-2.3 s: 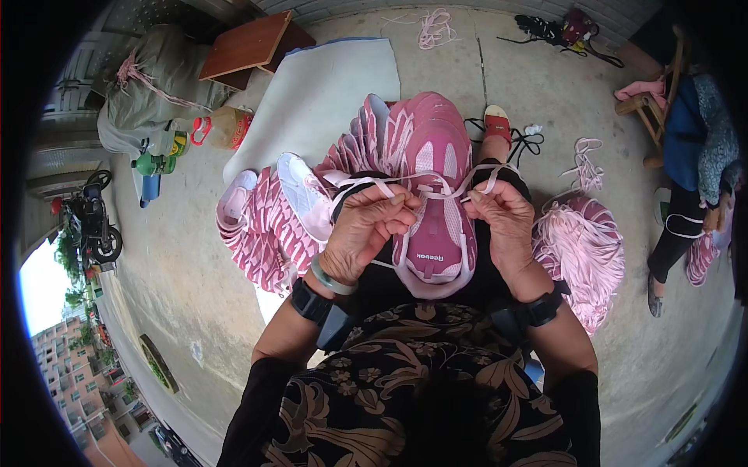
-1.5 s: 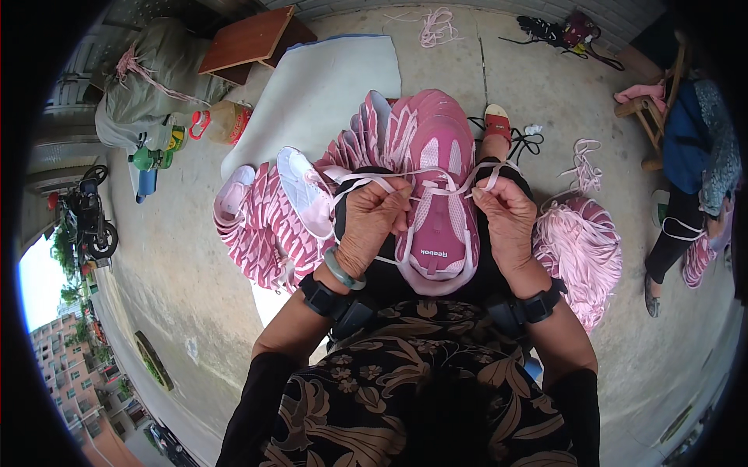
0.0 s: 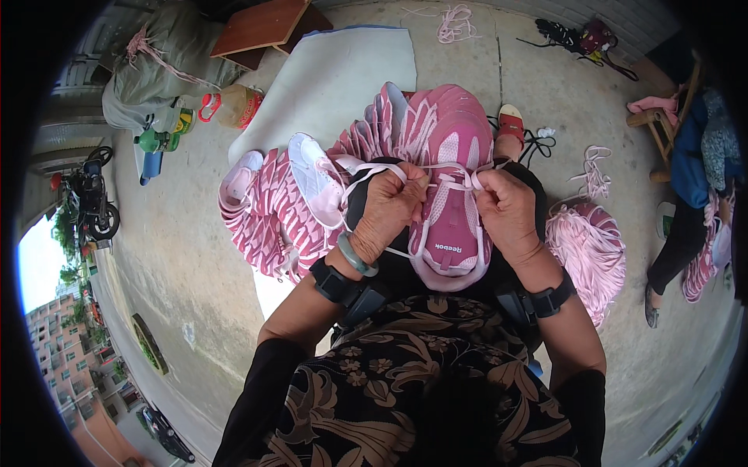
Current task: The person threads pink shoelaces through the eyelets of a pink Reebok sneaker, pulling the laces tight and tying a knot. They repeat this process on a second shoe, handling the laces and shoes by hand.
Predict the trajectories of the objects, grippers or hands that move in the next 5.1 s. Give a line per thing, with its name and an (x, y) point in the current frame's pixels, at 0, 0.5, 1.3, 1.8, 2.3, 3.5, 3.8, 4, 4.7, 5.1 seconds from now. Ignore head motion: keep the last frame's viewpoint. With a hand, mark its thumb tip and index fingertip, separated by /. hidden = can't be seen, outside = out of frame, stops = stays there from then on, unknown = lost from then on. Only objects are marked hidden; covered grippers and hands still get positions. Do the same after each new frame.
pink shoelace: (451, 179) (457, 180) (457, 176) (450, 172) (447, 170) (466, 186) (461, 190) (460, 192) (456, 191) (475, 195)
left hand: (425, 177)/(428, 188) (429, 177)/(431, 182) (447, 182)/(431, 179) (433, 203)/(429, 183) (426, 192)/(436, 179) (447, 182)/(454, 169) (438, 201)/(443, 199) (442, 205)/(449, 210) (437, 158)/(437, 182) (459, 189)/(458, 183)
right hand: (481, 187)/(481, 177) (494, 200)/(501, 198) (495, 217)/(503, 208) (449, 198)/(448, 187) (446, 194)/(446, 189) (500, 225)/(508, 204) (482, 228)/(494, 214) (477, 223)/(493, 216) (574, 272)/(572, 256) (510, 253)/(536, 212)

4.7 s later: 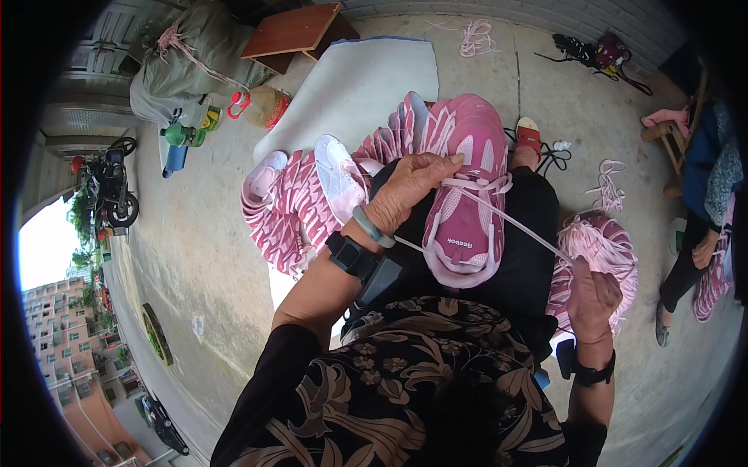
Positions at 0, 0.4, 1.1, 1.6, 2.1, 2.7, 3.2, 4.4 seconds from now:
pink shoelace: (473, 187) (491, 193) (499, 188) (488, 196) (473, 193) (479, 193) (470, 198) (467, 176)
left hand: (456, 155)/(456, 178) (476, 185)/(475, 180) (485, 205)/(485, 190) (461, 207)/(460, 197) (226, 266)/(223, 262) (454, 199)/(444, 191) (355, 225)/(346, 226) (366, 156)/(383, 142)
right hand: (585, 273)/(583, 256) (522, 252)/(549, 212) (502, 214)/(498, 194) (498, 242)/(521, 197) (493, 239)/(526, 187) (520, 196)/(525, 186) (490, 228)/(504, 206) (495, 190)/(507, 187)

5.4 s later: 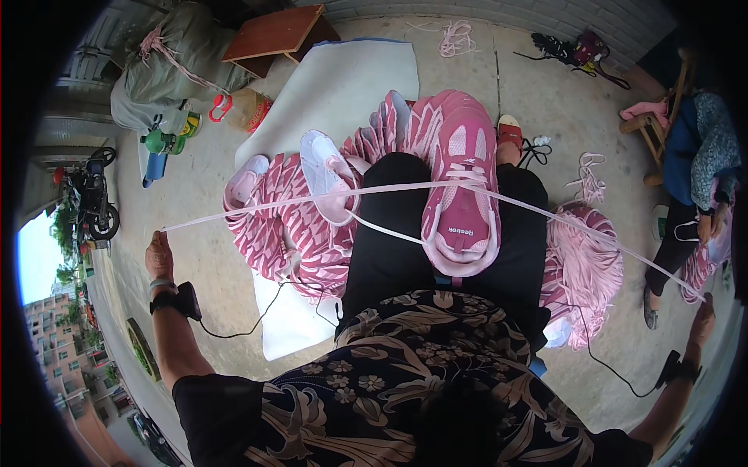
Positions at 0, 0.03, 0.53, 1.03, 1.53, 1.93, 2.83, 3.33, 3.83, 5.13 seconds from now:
pink shoelace: (463, 182) (463, 182) (460, 182) (463, 178) (461, 176) (460, 178) (463, 176) (454, 168) (463, 169) (465, 180)
left hand: (169, 230)/(168, 237) (171, 228)/(171, 237) (412, 211)/(407, 223) (422, 145)/(424, 168) (415, 164)/(418, 176) (418, 175)/(422, 179) (434, 174)/(429, 176) (442, 172)/(438, 171) (454, 180)/(447, 176) (438, 179)/(432, 174)
right hand: (703, 298)/(706, 292) (698, 297)/(699, 293) (515, 248)/(509, 261) (523, 159)/(512, 172) (500, 180)/(493, 186) (487, 184)/(489, 187) (487, 197)/(489, 195) (462, 197)/(465, 196) (461, 199)/(458, 188) (613, 318)/(616, 312)

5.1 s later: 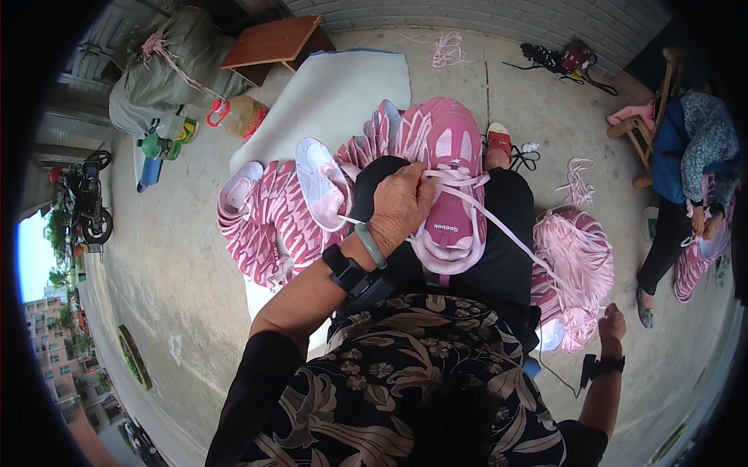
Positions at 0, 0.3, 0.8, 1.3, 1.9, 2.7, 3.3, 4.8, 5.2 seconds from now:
pink shoelace: (456, 183) (474, 188) (475, 188) (452, 186) stops
left hand: (429, 179)/(422, 174) (459, 191)/(460, 180) (471, 196)/(473, 183) (357, 201)/(354, 194) (290, 225)/(288, 218) (432, 197)/(428, 175) (424, 209)/(426, 203) (218, 189)/(218, 208) (422, 190)/(417, 197)
right hand: (606, 318)/(610, 312) (484, 219)/(502, 180) (485, 209)/(479, 187) (485, 217)/(491, 202) (539, 240)/(538, 241) (477, 184)/(478, 177) (482, 167)/(477, 183) (652, 237)/(648, 242) (488, 186)/(483, 188)

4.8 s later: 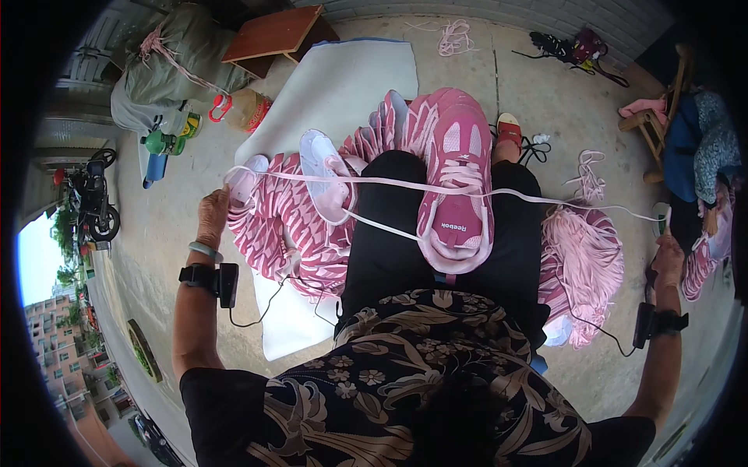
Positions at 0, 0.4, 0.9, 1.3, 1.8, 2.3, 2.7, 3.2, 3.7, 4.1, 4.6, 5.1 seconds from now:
pink shoelace: (460, 186) (462, 180) (460, 176) (461, 177) (461, 177) (464, 178) (466, 177) (466, 177) (453, 170) (474, 178) (476, 178) (464, 177)
left hand: (225, 186)/(226, 204) (431, 186)/(426, 194) (410, 159)/(413, 170) (415, 172)/(417, 179) (422, 182)/(424, 188) (436, 174)/(437, 175) (440, 174)/(441, 174) (450, 199)/(419, 177) (437, 203)/(439, 183) (473, 209)/(474, 188) (471, 209)/(469, 204) (439, 205)/(441, 201)
right hand: (667, 239)/(663, 244) (500, 183)/(495, 184) (506, 182)/(505, 180) (497, 192)/(500, 184) (489, 190)/(494, 185) (481, 221)/(505, 214) (492, 227)/(515, 221) (490, 219)/(504, 213) (450, 197)/(453, 190) (502, 229)/(500, 226) (489, 223)/(496, 212) (479, 219)/(489, 205)

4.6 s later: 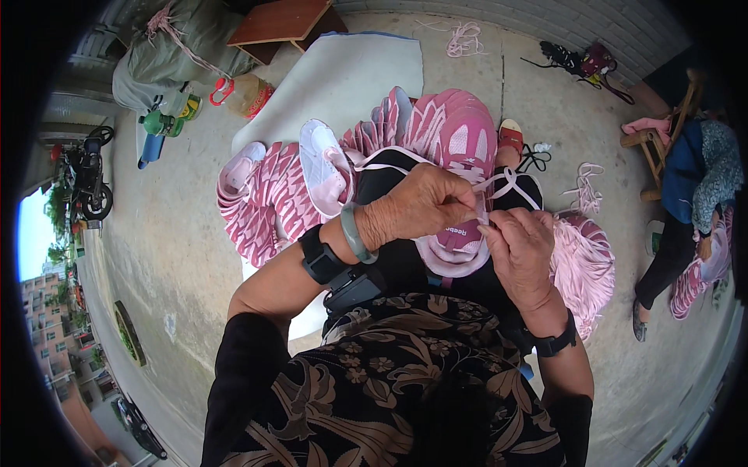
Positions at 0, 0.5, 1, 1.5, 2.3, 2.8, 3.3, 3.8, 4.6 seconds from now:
pink shoelace: (477, 183) (463, 182) (470, 182) (470, 184) (464, 185) (465, 182) (464, 183) (458, 184) (488, 195)
left hand: (469, 215)/(468, 209) (436, 208)/(438, 204) (446, 211)/(450, 203) (452, 215)/(456, 201) (415, 167)/(431, 155) (431, 175)/(448, 167) (434, 178)/(451, 171) (338, 116)/(352, 115) (474, 196)/(474, 186)
right hand: (487, 230)/(495, 219) (475, 224)/(486, 212) (475, 221)/(482, 210) (477, 212)/(481, 202) (550, 254)/(552, 248) (503, 231)/(501, 206) (504, 223)/(500, 199) (505, 221)/(508, 215) (516, 254)/(534, 211)

